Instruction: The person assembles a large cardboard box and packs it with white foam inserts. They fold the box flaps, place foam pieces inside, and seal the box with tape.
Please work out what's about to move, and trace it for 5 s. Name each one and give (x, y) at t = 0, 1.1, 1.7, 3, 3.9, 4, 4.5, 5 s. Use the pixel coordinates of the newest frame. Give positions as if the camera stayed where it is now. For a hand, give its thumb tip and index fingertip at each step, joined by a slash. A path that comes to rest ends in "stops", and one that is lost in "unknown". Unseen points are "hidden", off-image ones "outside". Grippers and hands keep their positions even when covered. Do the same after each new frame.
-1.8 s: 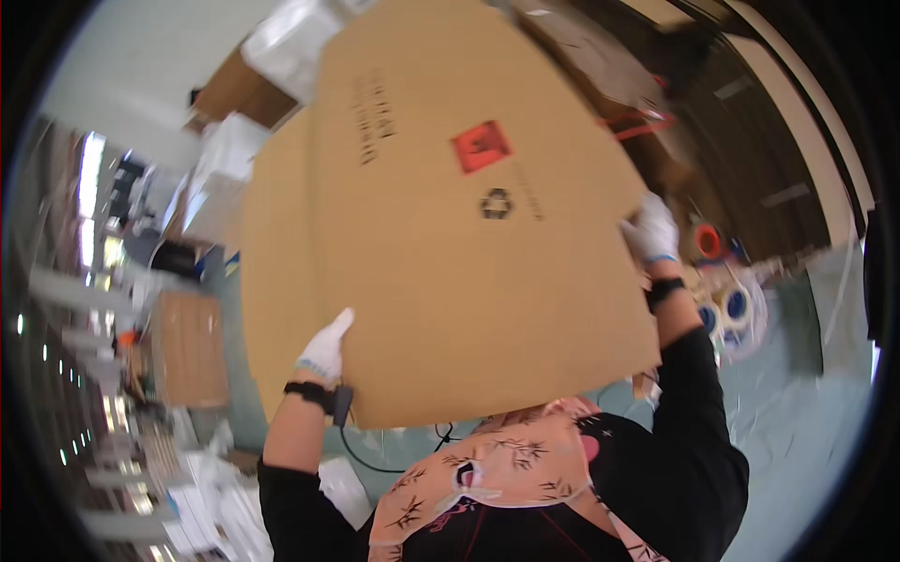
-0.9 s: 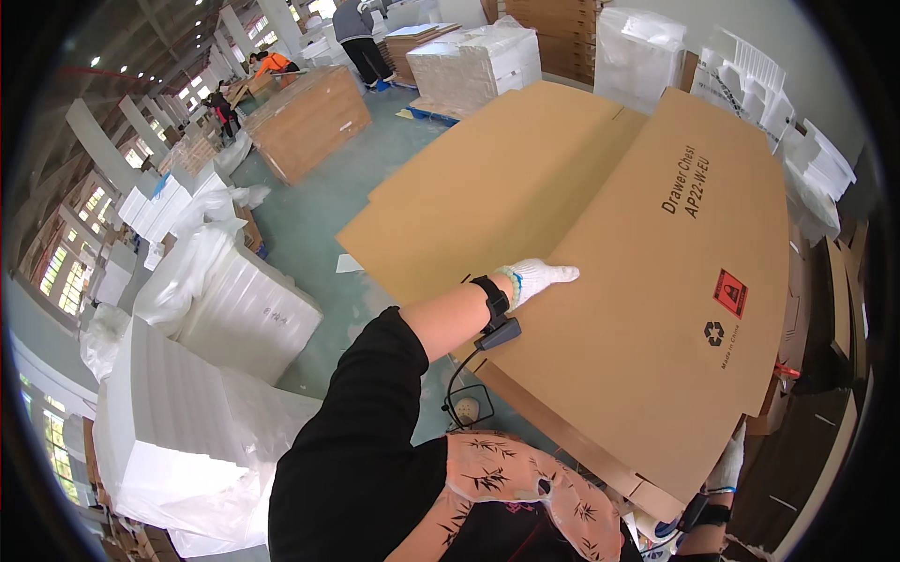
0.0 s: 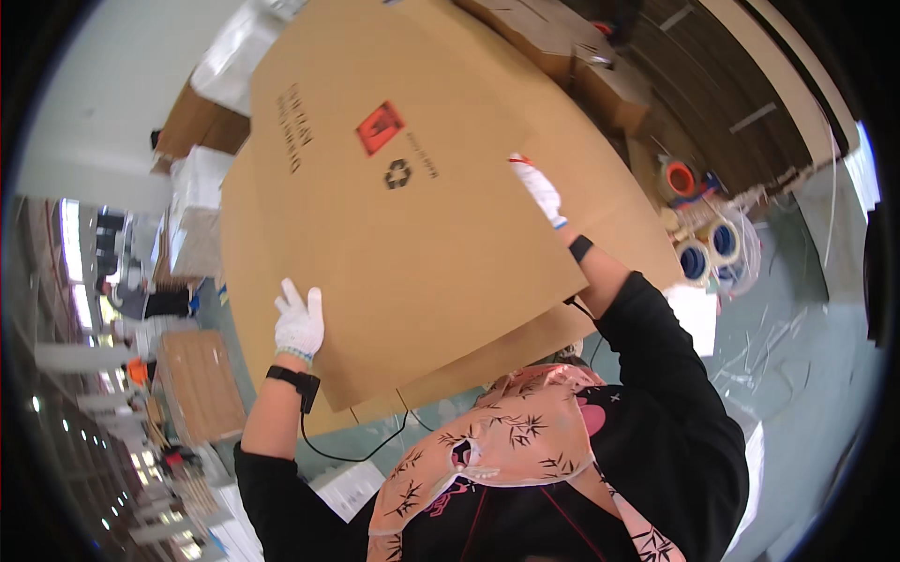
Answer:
large printed cardboard box: (401, 211) (398, 204) (413, 195) (409, 200) (373, 212) (376, 200) (377, 210) (355, 217)
orange and blue tape dispenser: (682, 178) (682, 178) (682, 178) (637, 187) (618, 188) (637, 214) hidden hidden
red plastic strap: (517, 157) (524, 113) hidden outside stops
left hand: (314, 292)/(284, 284) (329, 273)/(318, 222) (335, 277)/(320, 227) (327, 269)/(315, 223) (372, 261)/(346, 215) (374, 247)/(350, 201) (374, 245)/(357, 193) (335, 293)/(343, 235)
right hand: (501, 175)/(500, 177) (521, 164)/(516, 170) (706, 150)/(702, 151) (636, 191)/(622, 177) (618, 162)/(597, 164) (637, 185)/(620, 182) (556, 279)/(553, 270) (563, 276)/(559, 264)

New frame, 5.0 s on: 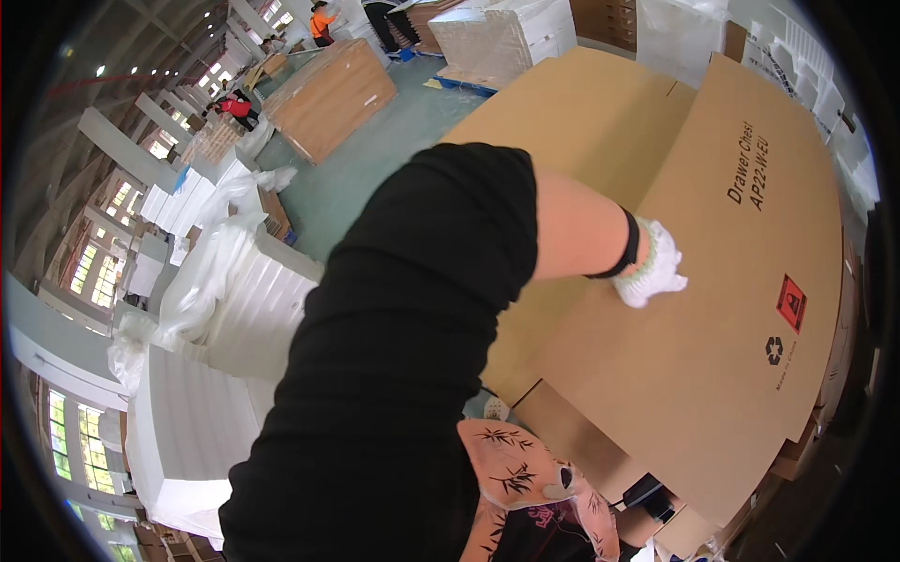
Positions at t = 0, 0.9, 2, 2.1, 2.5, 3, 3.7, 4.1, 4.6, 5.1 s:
large printed cardboard box: (710, 302) (716, 342) (743, 309) (746, 307) (738, 308) (727, 284) (718, 309) (713, 309) (693, 294) (695, 294)
orange and blue tape dispenser: hidden hidden (545, 421) (544, 466) (540, 517) (705, 553) (748, 534) stops
small folded cardboard insert: hidden hidden hidden hidden hidden hidden hidden hidden (752, 480) (763, 465)
left hand: (634, 298)/(682, 283) (631, 284)/(687, 281) (635, 284)/(686, 274) (634, 277)/(687, 268) (625, 260)/(675, 254) (588, 237)/(639, 235) (555, 400)/(586, 375) (560, 368)/(585, 344) (546, 349)/(563, 318) (536, 350)/(561, 319)
right hand: (678, 469)/(678, 457) (684, 449)/(685, 427) (561, 403)/(557, 397) (566, 457)/(567, 441) (513, 526)/(523, 516) (694, 550)/(695, 542) (739, 512)/(744, 513) (715, 493)/(714, 492) (733, 498)/(740, 496) (765, 476)/(771, 477)

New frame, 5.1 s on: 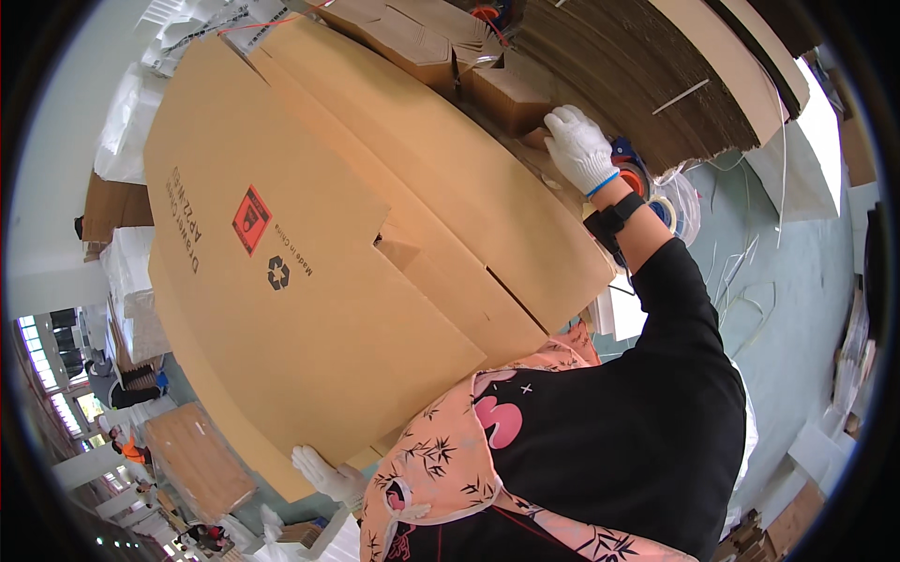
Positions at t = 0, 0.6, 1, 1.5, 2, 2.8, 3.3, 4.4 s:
large printed cardboard box: (302, 274) (303, 272) (306, 272) (306, 271) (305, 265) (229, 287) (227, 288) (208, 335)
small folded cardboard insert: (537, 138) (534, 132) (543, 127) (539, 130) (549, 139) (349, 160) (349, 129) hidden
left hand: (330, 462)/(303, 446) (331, 459)/(306, 446) (333, 461)/(306, 443) (332, 459)/(307, 442) (340, 437)/(312, 427) (276, 484)/(274, 481) (288, 489)/(286, 481) (263, 501)/(250, 489)
right hand: (549, 139)/(554, 127) (554, 134)/(550, 110) (571, 124)/(566, 90) (560, 132)/(553, 101) (565, 153)/(572, 145) (351, 195)/(377, 197) (378, 140)/(387, 118) (284, 375)/(283, 368)

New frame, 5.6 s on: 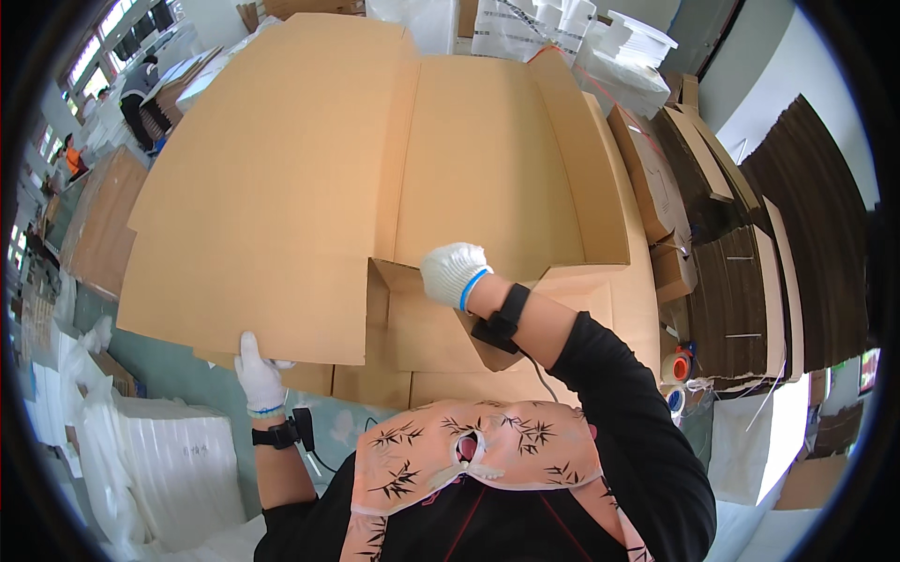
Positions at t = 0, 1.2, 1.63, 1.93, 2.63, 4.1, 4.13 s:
large printed cardboard box: (422, 190) (370, 220) (409, 211) (465, 221) (454, 195) (552, 184) (535, 190)
small folded cardboard insert: (485, 334) (369, 285) (412, 265) (574, 308) hidden hidden hidden
left hand: (243, 333)/(265, 327) (345, 270)/(346, 271) (341, 276)/(346, 278) (334, 270)/(339, 270) (301, 268)/(299, 261) (345, 219)/(370, 202) (346, 220)/(364, 204)
right hand: (438, 281)/(442, 283) (348, 265)/(363, 266) (424, 238)/(422, 237) (568, 284)/(566, 283) (611, 276)/(618, 263) (624, 270)/(609, 266) (612, 270)/(605, 262)

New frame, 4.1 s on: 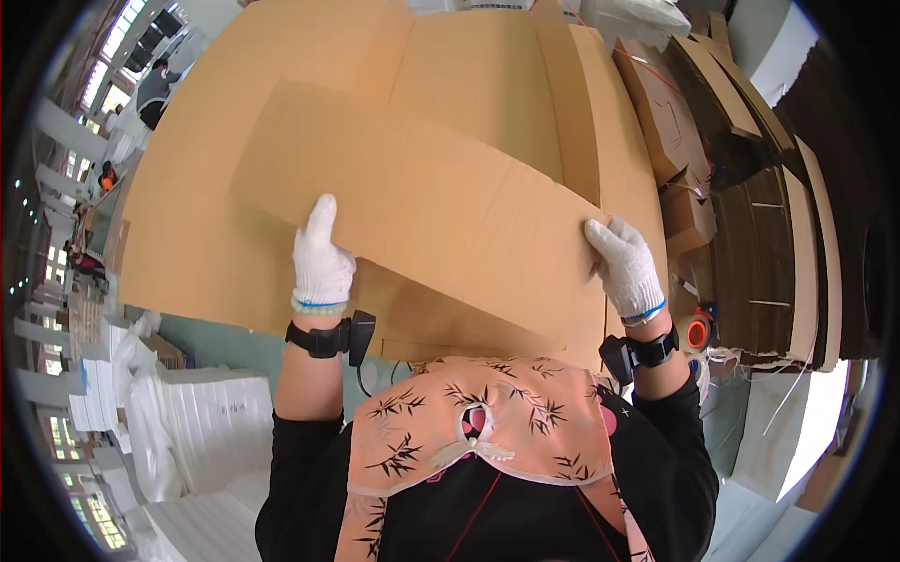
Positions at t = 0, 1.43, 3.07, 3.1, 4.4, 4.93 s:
large printed cardboard box: (429, 155) (425, 172) (542, 81) stops
pair of white foam corner pieces: hidden hidden (600, 520) (600, 520) (600, 520) (581, 520)
left hand: (310, 200)/(336, 179) (345, 254)/(342, 235) (564, 396)/(579, 372) (569, 397)/(583, 374) (586, 540)/(589, 526) (574, 515)/(586, 497)
right hand: (604, 222)/(600, 213) (626, 317)/(644, 282) (479, 536)/(475, 532) (480, 535)/(476, 531) (603, 491)/(619, 491) (576, 530)/(577, 531)

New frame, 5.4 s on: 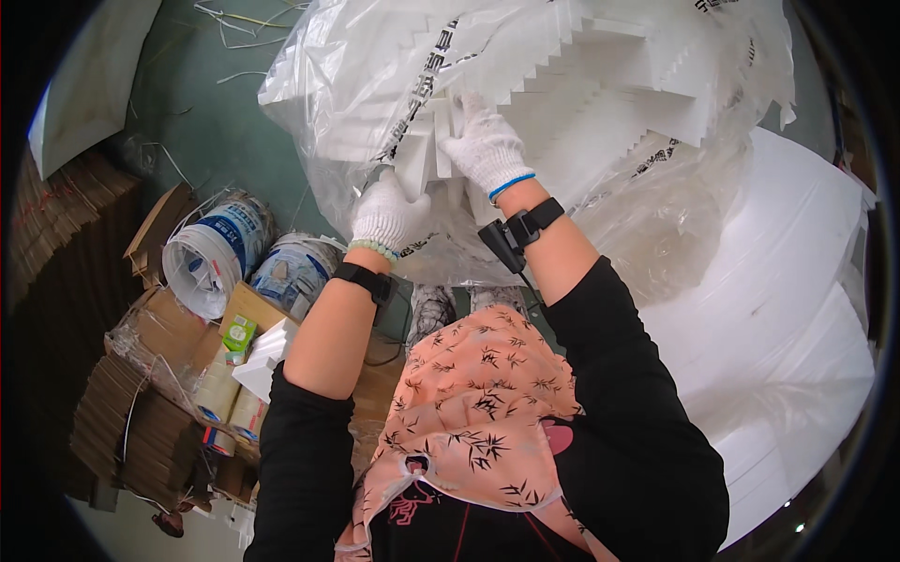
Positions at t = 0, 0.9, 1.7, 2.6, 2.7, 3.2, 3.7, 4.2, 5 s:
large printed cardboard box: (287, 495) (287, 495) (287, 495) (372, 529) (374, 532) (369, 522) (368, 528) (381, 547) (380, 552)
pair of white foam corner pieces: (427, 143) (435, 231) (241, 473) (332, 515) (331, 513) (322, 548) (379, 549) (400, 523) (388, 516)
left hand: (424, 197)/(390, 182) (310, 399)/(307, 286) (366, 519)/(358, 514) (441, 532)/(442, 533) (453, 532)/(455, 531) (385, 540)/(386, 541) (392, 539)/(392, 539) (495, 559)/(506, 553) outside
right hand: (447, 131)/(462, 100) (610, 186)/(545, 157) (248, 514)/(226, 481) (322, 506)/(320, 507) (325, 504)/(321, 504) (314, 549)/(304, 544) (382, 548)/(371, 538) (406, 530)/(392, 513) (380, 522)/(363, 520)

